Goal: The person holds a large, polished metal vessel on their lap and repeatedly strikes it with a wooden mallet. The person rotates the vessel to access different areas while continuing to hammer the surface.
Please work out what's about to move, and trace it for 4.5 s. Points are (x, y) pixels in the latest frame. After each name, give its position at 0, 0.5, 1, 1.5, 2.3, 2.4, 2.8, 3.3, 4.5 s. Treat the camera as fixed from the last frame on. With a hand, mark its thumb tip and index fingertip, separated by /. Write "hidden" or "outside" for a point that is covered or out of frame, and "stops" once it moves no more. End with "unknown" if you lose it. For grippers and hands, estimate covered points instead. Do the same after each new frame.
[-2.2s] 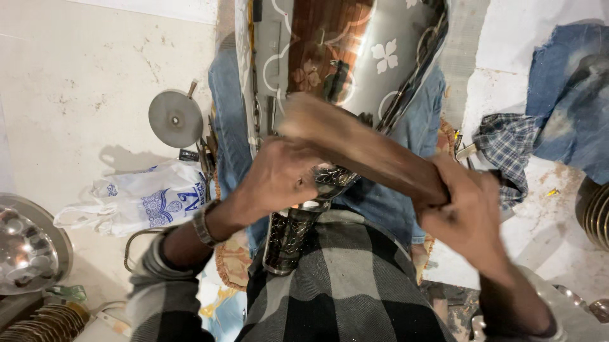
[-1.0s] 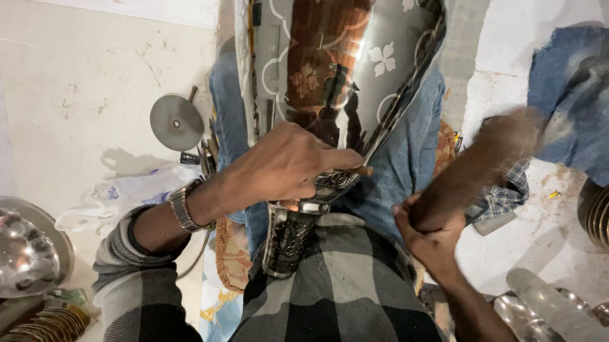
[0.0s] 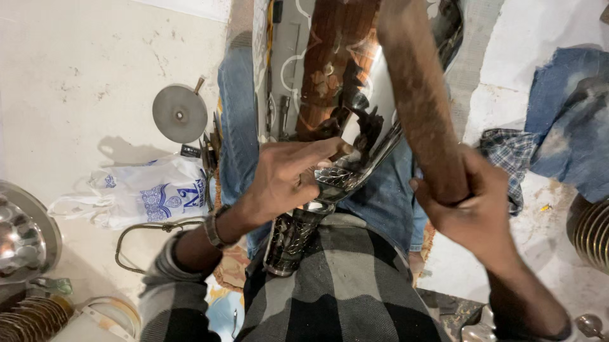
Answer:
large polished engraved metal vase: (343, 78) (341, 76) (344, 72) (344, 71) (345, 59) (340, 62) (334, 86) (346, 84) (338, 79)
wooden mallet stick: (425, 100) (406, 187) (446, 193) (434, 194) (349, 117) (337, 128) (416, 153) (437, 127) (423, 147)
small metal chisel: (333, 155) (361, 174) (358, 178) (359, 177) (261, 147) (251, 144) (213, 132) hidden hidden
left hand: (313, 167)/(335, 142) (327, 158)/(372, 164) (325, 158)/(369, 172) (325, 159)/(371, 171) (307, 171)/(316, 138) (299, 146)/(310, 150) (231, 141)/(236, 137) (234, 153)/(246, 143) outside
right hand: (423, 189)/(428, 170) (397, 230)/(410, 227) (388, 227)/(400, 220) (391, 222)/(401, 216) (431, 176)/(427, 153) (416, 170)/(409, 132) (370, 187)/(378, 187) (373, 165)/(387, 160) (356, 177)/(376, 169)

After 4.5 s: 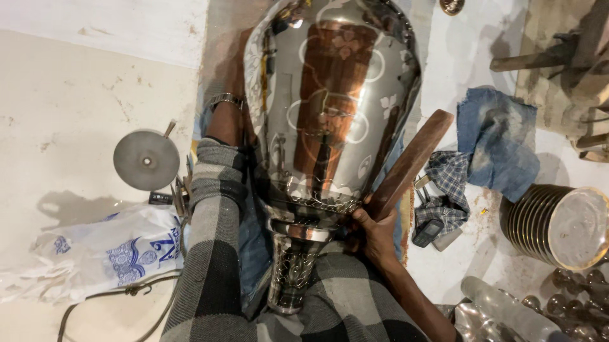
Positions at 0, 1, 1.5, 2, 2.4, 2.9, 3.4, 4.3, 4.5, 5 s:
large polished engraved metal vase: (325, 119) (327, 125) (324, 122) (325, 125) (324, 124) (315, 122) (310, 123) (337, 128) (335, 123) (332, 122)
wooden mallet stick: (405, 171) (390, 181) (410, 165) (407, 170) (400, 171) (391, 178) (389, 179) (415, 196) (419, 193) (407, 191)
small metal chisel: hidden hidden hidden hidden hidden hidden hidden (373, 177) (378, 186) (377, 193)
left hand: (267, 12)/(285, 11) outside unknown
right hand: (353, 204)/(365, 195) (350, 193)/(353, 186) (358, 209)/(372, 194) (356, 208)/(370, 197) (356, 208)/(367, 196) (355, 200)/(366, 191) (356, 211)/(368, 198) (364, 233)/(374, 226) (369, 231)/(378, 223) (374, 236)/(383, 222)

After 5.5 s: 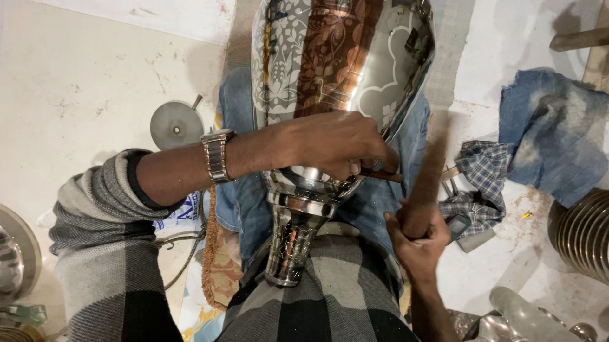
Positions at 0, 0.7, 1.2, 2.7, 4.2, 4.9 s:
large polished engraved metal vase: (333, 90) (332, 88) (332, 87) (327, 86) (326, 86) (319, 84)
wooden mallet stick: (428, 181) (416, 162) (473, 162) (440, 162) (430, 179) (456, 213)
small metal chisel: (381, 175) (376, 169) (376, 169) (372, 171) (362, 182) (354, 186)
left hand: (358, 157)/(395, 163) (345, 159)/(382, 156) (344, 156)/(382, 157) (341, 160)/(382, 164) (335, 170)/(373, 173) (328, 167)/(361, 183)

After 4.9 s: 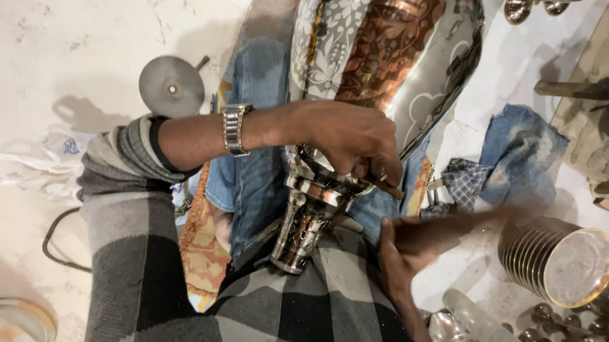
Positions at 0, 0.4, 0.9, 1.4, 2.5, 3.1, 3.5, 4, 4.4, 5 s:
large polished engraved metal vase: (371, 78) (369, 79) (364, 79) (362, 79) (357, 75) (359, 78) (358, 80) (356, 82) (362, 89) (384, 92)
wooden mallet stick: (466, 224) (484, 248) (412, 208) (437, 224) (439, 254) (442, 278) (435, 250) (425, 236) (383, 187) (419, 162)
small metal chisel: (384, 186) (379, 188) (371, 188) (370, 192) (362, 187) (354, 184) (349, 179) (339, 169) (354, 160) (377, 146)
left hand: (360, 163)/(392, 184) (354, 170)/(380, 191) (349, 175)/(380, 193) (353, 165)/(372, 188) (352, 162)/(358, 181) (341, 157)/(355, 183) (332, 153)/(355, 182) (322, 147)/(346, 171) (318, 146)/(331, 151) (369, 157)/(385, 138)
right hand: (390, 219)/(405, 217) (391, 217)/(404, 218) (389, 222)/(396, 223) (388, 222)/(397, 226) (402, 224)/(421, 224) (412, 219)/(417, 229) (418, 222)/(433, 220) (425, 219)/(426, 225) (423, 226)/(429, 213) (376, 202)/(390, 193)

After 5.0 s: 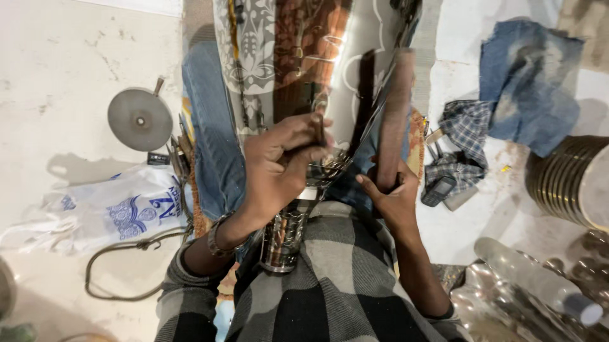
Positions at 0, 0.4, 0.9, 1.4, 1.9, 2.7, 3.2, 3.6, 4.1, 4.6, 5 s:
large polished engraved metal vase: (309, 71) (323, 66) (324, 64) (320, 68) (327, 67) (323, 65) (321, 72) (324, 68) (318, 73) stops
wooden mallet stick: (395, 123) (360, 108) (387, 128) (388, 121) (413, 150) (340, 113) (329, 138) (347, 122) (458, 170) (406, 161) (404, 140)
small metal chisel: (321, 130) (338, 134) (355, 138) (353, 139) (362, 150) hidden hidden hidden (356, 165) (350, 144) (356, 151)
left hand: (318, 143)/(323, 120) (316, 145)/(337, 123) (319, 141)/(356, 123) (314, 148)/(344, 132) (341, 152)/(368, 131) (304, 158)/(310, 132) (301, 166)/(308, 138) (315, 167)/(329, 137) (312, 153)/(349, 152) (314, 144)/(359, 133) (313, 147)/(357, 139)
right hand: (360, 178)/(373, 164) (381, 160)/(394, 132) (374, 179)/(387, 166) (412, 175)/(415, 155) (379, 193)/(387, 185) (431, 150)/(441, 134) (417, 151)/(422, 135) (415, 159)/(421, 144) (387, 192)/(395, 186) (367, 197)/(377, 192) (377, 191)/(391, 183)

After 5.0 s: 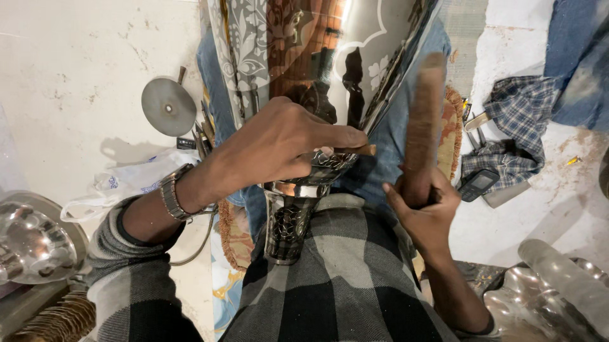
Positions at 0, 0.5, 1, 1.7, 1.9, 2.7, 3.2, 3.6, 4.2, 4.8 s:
wooden mallet stick: (423, 133) (416, 119) (346, 107) (275, 144) (276, 147) (308, 146) (453, 158) (426, 120) (330, 126) (305, 144)
small metal chisel: (354, 150) (347, 142) hidden hidden hidden hidden (356, 163) (306, 138) hidden hidden
left hand: (307, 144)/(355, 136) (316, 142)/(342, 127) (304, 164)/(319, 130) (291, 170)/(289, 169) (287, 169)/(290, 174) (301, 175)/(303, 160) (318, 158)/(344, 150) (291, 145)/(308, 125) (296, 167)/(309, 132) (295, 171)/(294, 145)
right hand: (388, 188)/(404, 181) (411, 178)/(419, 167) (412, 156)/(418, 133) (416, 156)/(425, 131) (409, 158)/(414, 131) (412, 160)/(416, 140) (416, 191)/(421, 176) (381, 186)/(394, 173) (424, 149)/(431, 135) (398, 151)/(405, 142)

